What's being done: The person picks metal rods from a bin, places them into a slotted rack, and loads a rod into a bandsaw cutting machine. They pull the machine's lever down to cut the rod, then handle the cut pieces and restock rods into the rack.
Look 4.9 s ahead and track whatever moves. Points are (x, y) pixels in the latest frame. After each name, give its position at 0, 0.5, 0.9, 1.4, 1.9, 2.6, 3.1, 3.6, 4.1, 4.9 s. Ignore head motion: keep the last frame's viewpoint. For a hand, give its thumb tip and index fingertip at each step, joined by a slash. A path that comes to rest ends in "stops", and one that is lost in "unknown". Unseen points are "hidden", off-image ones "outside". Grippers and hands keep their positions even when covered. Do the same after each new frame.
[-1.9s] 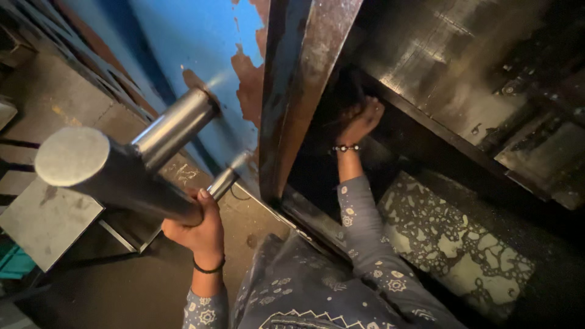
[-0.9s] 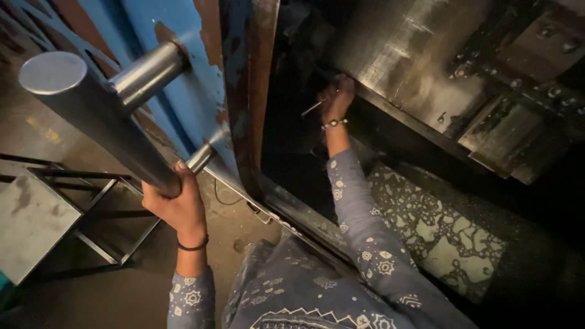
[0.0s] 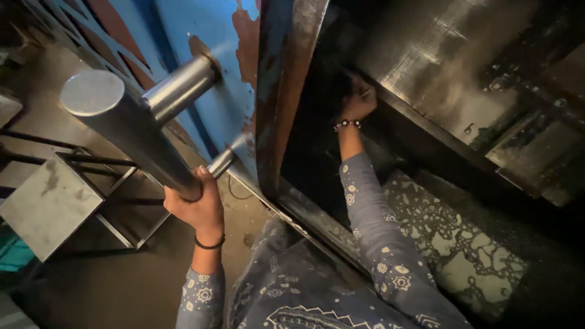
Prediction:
blue sliding machine door with steel handle: (187, 80) (207, 89) (181, 100) (219, 132) (290, 203) outside outside outside outside hidden
single steel rod: (362, 94) (353, 111) (346, 124) (372, 296) outside outside outside outside outside outside
left hand: (202, 168)/(190, 171) (205, 167)/(193, 167) (211, 162)/(199, 161) (198, 145)/(194, 145) (260, 201)/(251, 194) (404, 312)/(385, 289) outside outside outside outside
right hand: (357, 68)/(356, 75) (357, 67)/(357, 73) (357, 69)/(351, 73) (381, 279)/(361, 266) outside outside outside outside outside outside

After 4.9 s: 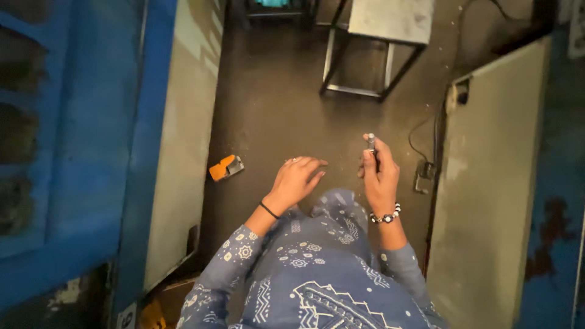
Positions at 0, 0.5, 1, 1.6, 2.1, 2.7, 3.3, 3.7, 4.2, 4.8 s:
single steel rod: (370, 146) (335, 20) outside outside outside outside outside outside outside outside
left hand: (323, 173)/(324, 163) (309, 38)/(309, 30) outside outside outside outside outside outside outside outside
right hand: (366, 152)/(367, 138) (327, 15)/(336, 26) outside outside outside outside outside outside outside outside

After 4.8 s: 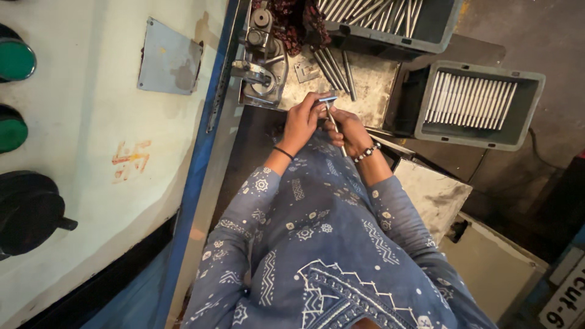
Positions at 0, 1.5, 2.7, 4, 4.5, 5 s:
single steel rod: (335, 129) (340, 120) outside outside outside outside
dark metal snap gauge: (326, 100) (331, 88) (323, 89) stops
left hand: (321, 104)/(324, 95) (319, 95)/(327, 84) (302, 94)/(307, 68) (304, 104)/(306, 95) (333, 65)/(324, 61) (332, 55)/(332, 56)
right hand: (333, 108)/(321, 116) (340, 97)/(327, 108) outside (386, 3)/outside (337, 65)/(340, 52) (316, 64)/(324, 56)

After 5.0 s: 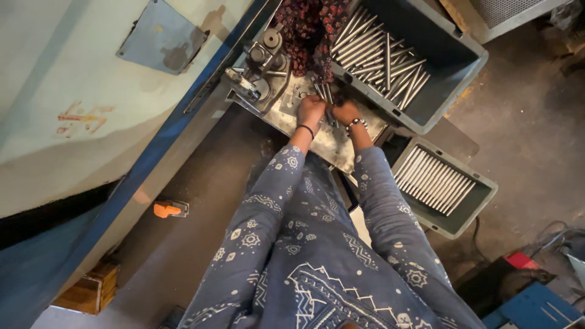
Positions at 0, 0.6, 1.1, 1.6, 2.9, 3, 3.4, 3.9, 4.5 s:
small bunch of steel rods: (325, 99) (325, 92) (254, 135) (199, 151) (190, 144) (191, 145) (198, 131) (202, 134) (188, 134)
single steel rod: hidden hidden (300, 97) (275, 78) hidden hidden (223, 115) (233, 130) hidden
left hand: (331, 92)/(331, 92) (338, 90)/(335, 87) (262, 128)/(265, 119) (208, 143)/(211, 135) (200, 144)/(207, 129) (200, 143)/(208, 129) (202, 119)/(214, 112) (216, 123)/(225, 108) (201, 122)/(209, 110)
right hand: (313, 93)/(325, 89) (322, 90)/(325, 87) (287, 93)/(291, 83) (257, 76)/(260, 61) (257, 68)/(262, 58) (259, 66)/(264, 58) (216, 140)/(224, 133) (226, 131)/(227, 127) (261, 72)/(267, 63)

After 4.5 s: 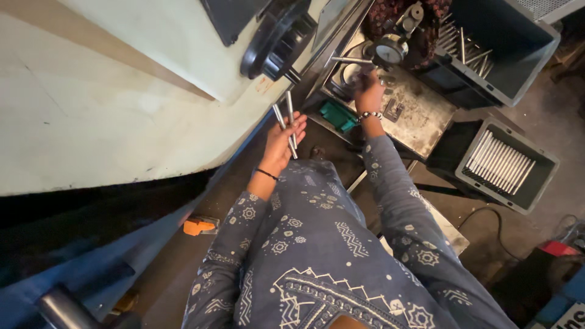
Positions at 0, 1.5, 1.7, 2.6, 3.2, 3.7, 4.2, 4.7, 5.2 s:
small bunch of steel rods: (288, 125) (302, 122) (291, 118) (293, 123) (295, 127) (289, 128) (285, 134) (282, 134) (314, 133)
single steel rod: hidden (322, 110) (359, 89) hidden hidden hidden hidden hidden (360, 135)
left hand: (299, 114)/(301, 104) (317, 109)/(322, 96) (307, 105)/(310, 95) (307, 110)/(309, 102) (308, 115)/(310, 105) (302, 117)/(303, 108) (296, 122)/(297, 113) (294, 123)/(295, 114) (330, 128)/(326, 120)
right hand: (354, 67)/(361, 59) (312, 116)/(313, 105) (339, 84)/(345, 76) (354, 60)/(362, 47) (351, 61)/(362, 52) (355, 60)/(363, 46) (351, 57)/(365, 41) (353, 55)/(368, 39) (356, 121)/(346, 115)

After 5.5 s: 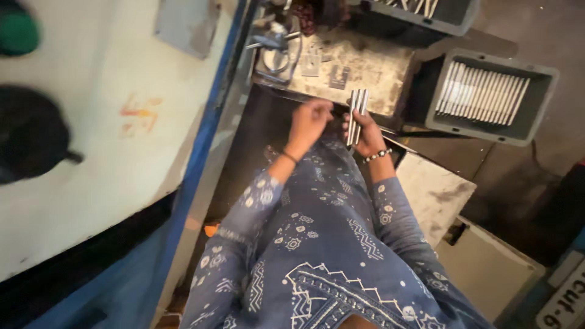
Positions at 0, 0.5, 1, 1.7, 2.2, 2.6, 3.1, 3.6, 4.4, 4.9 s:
dark metal snap gauge: (339, 77) (341, 79) (364, 85) (353, 75) (370, 83) (378, 86) (377, 83) (328, 85) (382, 78) (341, 82)
small bunch of steel rods: (356, 116) (380, 95) (389, 79) (418, 75) (394, 73) (394, 78) (396, 78) (440, 64) (406, 72) (427, 65)
left hand: (332, 105)/(333, 99) (344, 86)/(330, 69) (364, 69)/(368, 74) (351, 62)/(357, 63) (369, 69)/(375, 73) (379, 73)/(388, 72) (376, 72)/(385, 72) (326, 72)/(332, 75) (375, 64)/(385, 67) (338, 63)/(336, 60)
right hand: (354, 101)/(344, 90) (372, 90)/(371, 84) (379, 87)/(379, 82) (408, 77)/(402, 80) (390, 81)/(394, 77) (391, 87)/(390, 80) (388, 86)/(389, 80) (411, 74)/(414, 72) (397, 81)/(397, 78) (419, 61)/(417, 62)

